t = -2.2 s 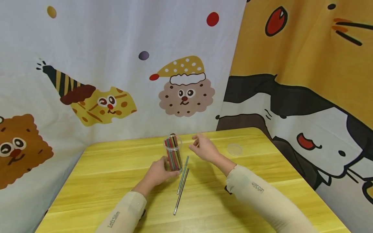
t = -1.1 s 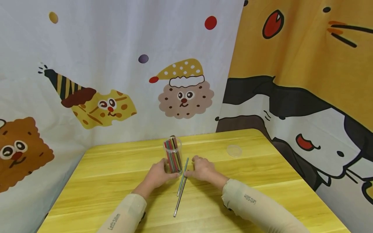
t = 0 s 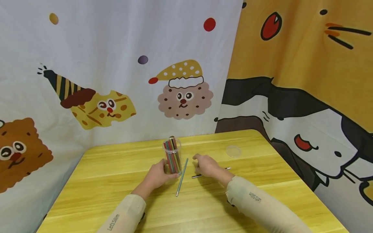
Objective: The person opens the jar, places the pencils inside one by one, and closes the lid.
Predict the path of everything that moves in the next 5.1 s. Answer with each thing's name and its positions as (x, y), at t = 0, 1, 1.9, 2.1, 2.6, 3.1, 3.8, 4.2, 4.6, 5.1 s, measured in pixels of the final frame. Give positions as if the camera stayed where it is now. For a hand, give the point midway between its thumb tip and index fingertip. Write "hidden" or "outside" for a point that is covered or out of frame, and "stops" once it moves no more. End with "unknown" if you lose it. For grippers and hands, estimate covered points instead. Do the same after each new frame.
dark pencil: (211, 173) (204, 156) (204, 153) (203, 153) (193, 123) (173, 140) hidden hidden hidden hidden
right hand: (195, 165) (202, 156) (204, 145) (202, 145) (195, 114) (171, 133) (170, 143) (171, 143) (173, 146) (170, 142)

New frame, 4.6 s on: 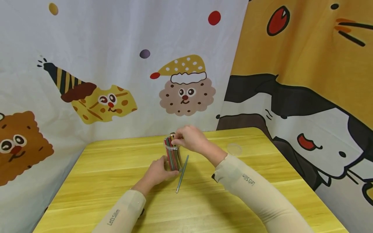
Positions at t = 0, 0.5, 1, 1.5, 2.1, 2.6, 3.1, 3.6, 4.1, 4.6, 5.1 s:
teal pencil: (182, 174) (182, 174) (182, 174) (183, 174) (193, 174) (202, 159) (204, 147) (203, 147) (203, 147) (202, 147) (191, 112)
right hand: (174, 143) (171, 139) (175, 132) (189, 154) (194, 156) (192, 151) (202, 134) (203, 139) (202, 139) (202, 139) (193, 104)

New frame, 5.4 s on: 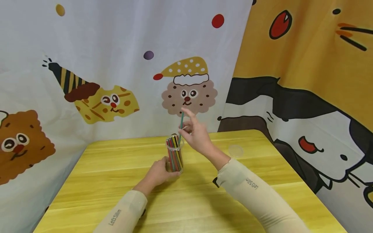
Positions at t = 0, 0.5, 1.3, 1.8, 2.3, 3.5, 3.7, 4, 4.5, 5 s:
clear round plastic lid: (235, 151) (235, 151) (235, 151) (235, 151) (235, 151) (236, 150) (236, 151) (234, 150) (184, 129) (173, 140)
right hand: (180, 120) (176, 137) (176, 140) (174, 140) (174, 138) (230, 149) (236, 151) (233, 149) (186, 131) (173, 142)

